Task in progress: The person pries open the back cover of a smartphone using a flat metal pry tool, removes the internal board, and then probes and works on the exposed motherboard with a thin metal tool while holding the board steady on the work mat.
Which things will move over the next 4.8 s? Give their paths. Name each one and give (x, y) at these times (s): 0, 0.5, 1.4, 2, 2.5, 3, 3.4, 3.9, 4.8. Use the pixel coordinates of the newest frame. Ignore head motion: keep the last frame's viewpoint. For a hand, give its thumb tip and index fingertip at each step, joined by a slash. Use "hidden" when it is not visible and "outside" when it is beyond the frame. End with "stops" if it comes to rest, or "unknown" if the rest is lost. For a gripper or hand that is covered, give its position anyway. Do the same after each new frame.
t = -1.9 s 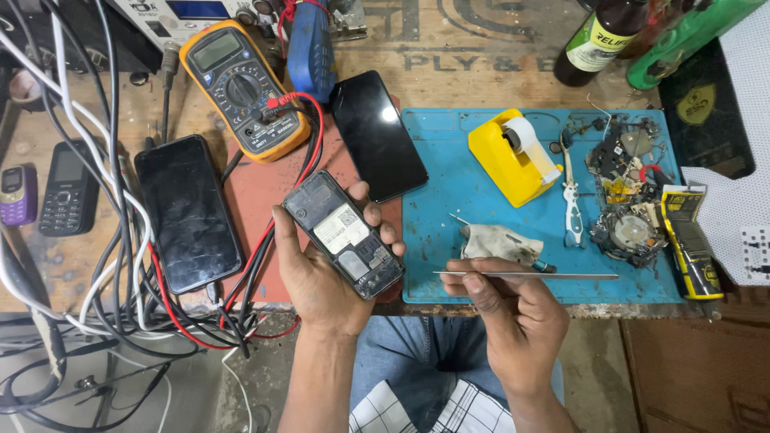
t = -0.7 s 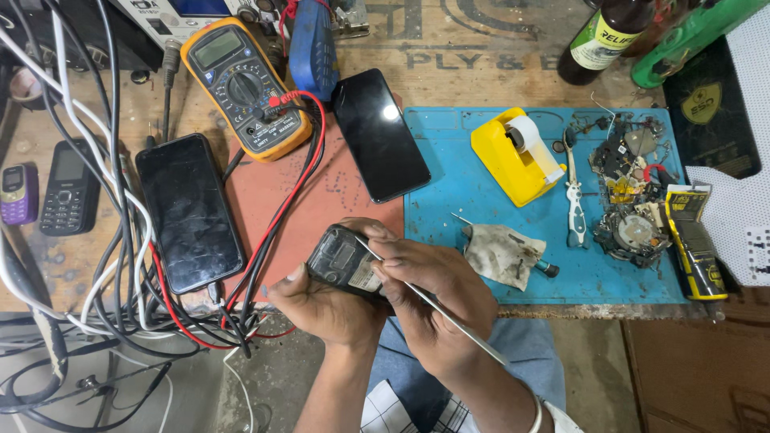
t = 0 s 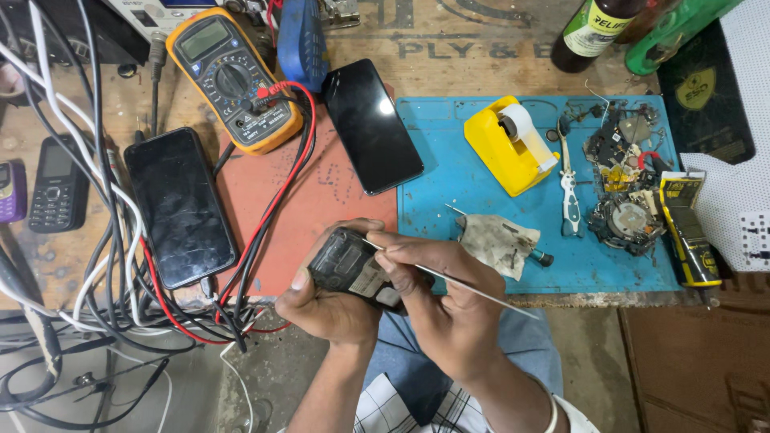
flat metal pry tool: (451, 280) (461, 240) (480, 317) (506, 302) (483, 323) (422, 299) (377, 281) (372, 282) (372, 274)
orange digital multimeter: (233, 81) (233, 81) (233, 81) (233, 81) (233, 81) (233, 81) (233, 81) (199, 65) (135, 39)
black phone back frame: (356, 269) (368, 281) (355, 263) (336, 255) (338, 254) (356, 248) (411, 239) stops
blue phone circuit board with white label: (366, 277) (371, 286) (352, 263) (336, 256) (338, 255) (358, 250) (414, 245) stops
left hand: (298, 277)/(362, 229) (288, 266)/(364, 233) (262, 246)/(329, 213) (253, 270)/(351, 217) (252, 270)/(350, 207) (281, 246)/(390, 215) (247, 123)/(184, 110) (187, 52)/(170, 24) (137, 47)/(116, 31)
right hand: (388, 262)/(396, 247) (407, 252)/(411, 239) (428, 292)/(441, 285) (447, 285)/(467, 279) (429, 293)/(447, 286) (429, 290)/(419, 273) (415, 293)/(405, 276) (410, 292)/(399, 272) (410, 287)/(401, 269)

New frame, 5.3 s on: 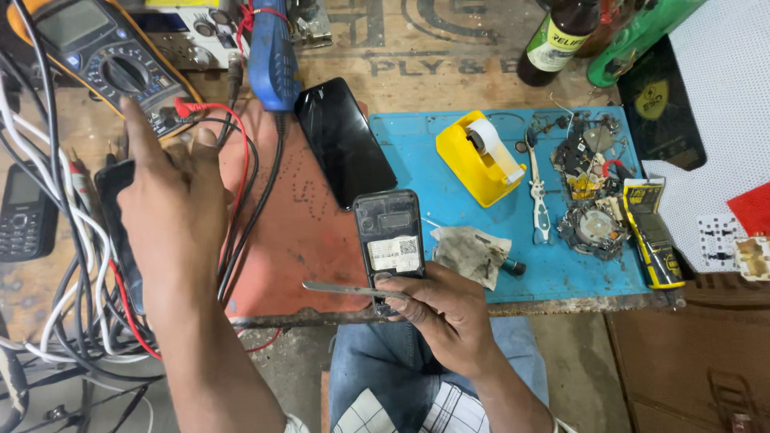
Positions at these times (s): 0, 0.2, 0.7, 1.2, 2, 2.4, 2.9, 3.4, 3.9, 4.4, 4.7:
flat metal pry tool: (357, 290) (360, 302) (440, 265) (482, 356) (433, 304) (430, 314) (462, 294) (483, 247) (519, 266) (468, 287) (467, 301)
black phone back frame: (391, 249) (389, 252) (363, 271) (369, 275) (367, 276) (367, 277) (376, 283) (356, 267) (431, 255) (329, 242) (343, 254)
blue phone circuit board with white label: (393, 254) (392, 260) (363, 273) (372, 279) (370, 280) (371, 283) (378, 287) (354, 266) (428, 261) (334, 250) (349, 258)
left hand: (200, 123)/(114, 84) (261, 183)/(290, 167) (296, 239)/(369, 220) (311, 254)/(370, 223) (315, 253)/(374, 222) (319, 259)/(375, 227) (320, 242)/(383, 238) (278, 230)/(340, 221) (404, 264)/(421, 233) (261, 237)/(346, 215) (254, 256)/(348, 222)
right hand: (396, 303)/(386, 285) (394, 309)/(385, 290) (423, 288)/(406, 263) (432, 290)/(405, 255) (392, 281)/(405, 266) (389, 282)/(402, 268) (413, 278)/(420, 260) (505, 234)/(480, 221) (479, 243)/(480, 214) (444, 285)/(440, 254) (424, 283)/(434, 272)

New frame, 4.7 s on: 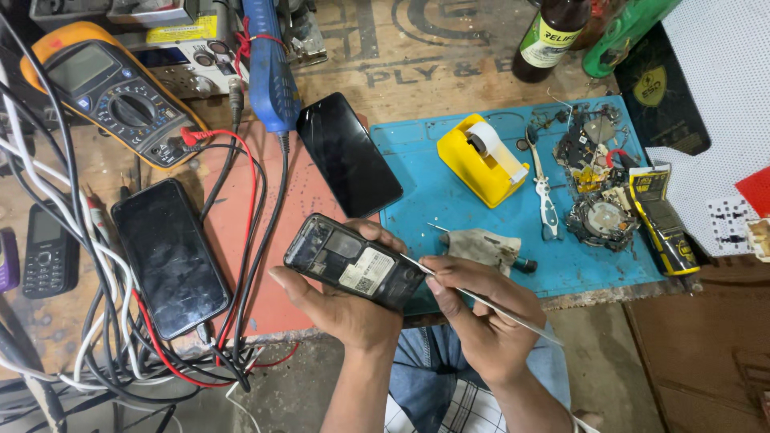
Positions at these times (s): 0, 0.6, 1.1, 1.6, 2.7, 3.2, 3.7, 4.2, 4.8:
flat metal pry tool: (481, 301) (464, 326) (499, 270) (497, 255) (503, 326) (514, 282) (520, 265) (492, 294) (471, 335)
black phone back frame: (355, 263) (353, 264) (362, 263) (364, 261) (347, 268) (352, 263) (342, 255) (344, 260) (340, 267)
left hand: (268, 273)/(357, 231) (275, 288)/(348, 232) (274, 263)/(361, 235) (276, 254)/(371, 236) (264, 286)/(357, 244) (270, 280)/(359, 236) (259, 265)/(351, 226) (259, 278)/(353, 235) (257, 294)/(337, 237)
right hand: (436, 286)/(445, 274) (416, 291)/(425, 277) (444, 272)/(446, 260) (451, 266)/(453, 254) (438, 294)/(455, 280) (450, 284)/(462, 267) (474, 271)/(479, 255) (461, 286)/(454, 265) (436, 304)/(446, 298)

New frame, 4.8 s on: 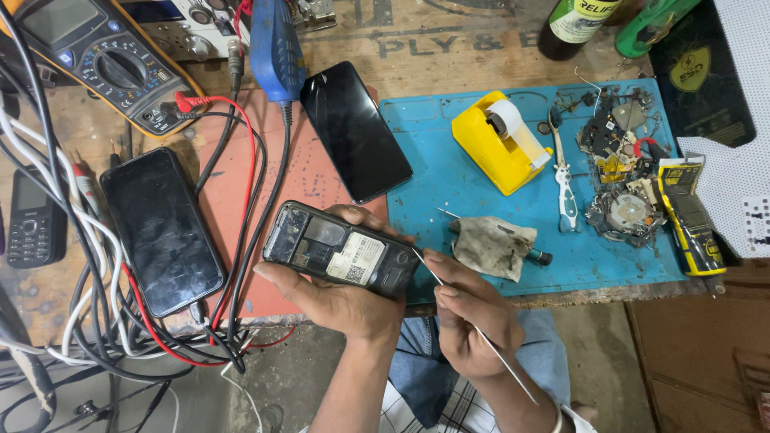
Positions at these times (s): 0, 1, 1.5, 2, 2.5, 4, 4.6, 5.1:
flat metal pry tool: (475, 327) (489, 233) (523, 303) (515, 324) (506, 295) (529, 275) (554, 210) (513, 299)
black phone back frame: (342, 250) (364, 244) (351, 245) (356, 245) (395, 259) (381, 240) (431, 255) (411, 281)
blue phone circuit board with white label: (350, 255) (369, 251) (358, 252) (362, 251) (402, 270) (389, 243) (431, 252) (413, 279)
left hand: (255, 275)/(340, 219) (273, 235)/(382, 222) (262, 253)/(365, 218) (267, 252)/(373, 220) (323, 249)/(401, 212) (302, 248)/(361, 189) (374, 207)/(433, 168) (346, 236)/(386, 219)
right hand: (440, 294)/(451, 288) (486, 242)/(469, 234) (473, 288)/(484, 274) (461, 297)/(474, 284) (449, 267)/(472, 252) (491, 270)/(499, 255) (493, 211)/(502, 197) (456, 271)/(473, 256)

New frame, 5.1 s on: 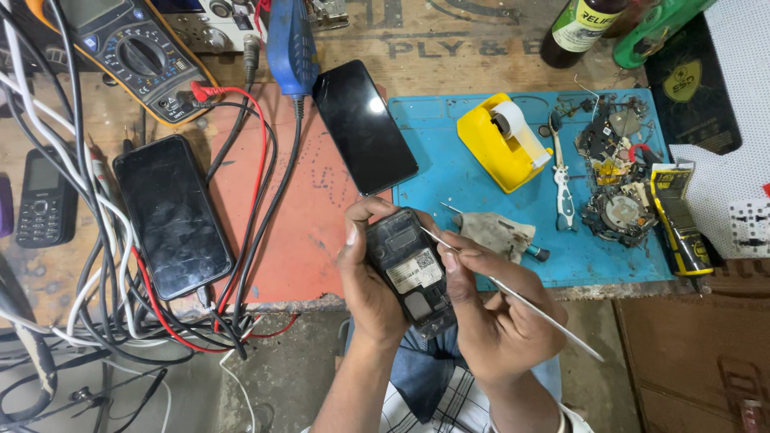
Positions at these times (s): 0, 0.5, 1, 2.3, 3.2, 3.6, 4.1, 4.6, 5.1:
flat metal pry tool: (511, 293) (466, 321) (506, 219) (585, 297) (470, 274) (451, 296) (436, 319) (446, 322) (455, 326)
black phone back frame: (413, 274) (407, 264) (410, 284) (391, 270) (386, 248) (390, 248) (404, 247) (478, 217) (473, 202)
blue phone circuit board with white label: (414, 273) (410, 278) (410, 285) (389, 271) (386, 245) (391, 244) (404, 243) (398, 247) (395, 253)
left hand: (351, 229)/(389, 214) (359, 245)/(406, 211) (349, 230)/(411, 218) (306, 248)/(367, 204) (313, 226)/(361, 173) (325, 218)/(373, 169) (338, 204)/(392, 160) (336, 203)/(389, 159) (328, 209)/(383, 164)
right hand: (456, 265)/(473, 251) (427, 272)/(440, 266) (478, 231)/(477, 225) (544, 297)/(529, 254) (516, 304)/(528, 264) (472, 302)/(448, 261) (429, 333)/(426, 293) (500, 315)/(522, 268) (478, 255)/(487, 217)

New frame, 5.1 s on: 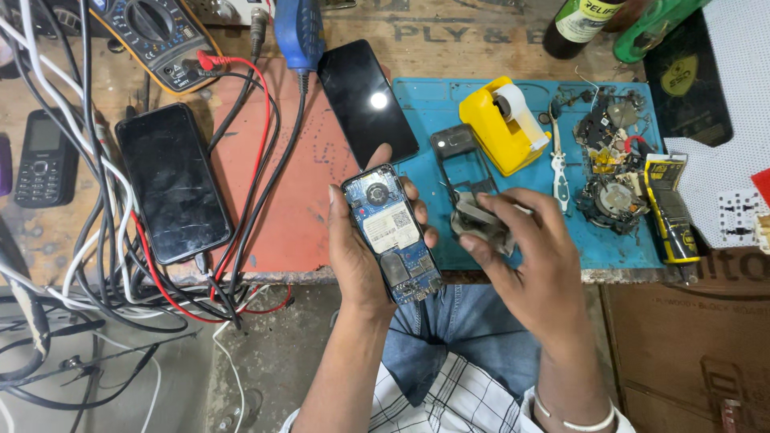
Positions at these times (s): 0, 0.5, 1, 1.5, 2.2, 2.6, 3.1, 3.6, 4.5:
flat metal pry tool: (448, 307) (457, 311) (543, 338) (710, 377) (630, 371) (537, 365) (558, 337) (562, 340) (600, 426)
blue phone circuit board with white label: (392, 235) (395, 235) (422, 245) (599, 229) (515, 257) (424, 266) (304, 216) (309, 215) (323, 201)
phone front housing with keypad: (391, 235) (393, 235) (391, 232) (421, 201) (463, 175) stops
left hand: (327, 188)/(384, 146) (330, 188)/(389, 146) (335, 187)/(389, 148) (367, 164)/(417, 157) (435, 200)/(421, 150) (397, 285)/(432, 218) (273, 234)/(297, 178) (275, 228)/(301, 178) (291, 211)/(316, 168)
right hand: (474, 240)/(484, 202) (440, 303)/(438, 271) (490, 323)/(487, 276) (655, 317)/(651, 295) (574, 322)/(583, 299) (476, 325)/(487, 290) (505, 301)/(508, 279) (511, 299)/(513, 282) (539, 362)/(535, 346)

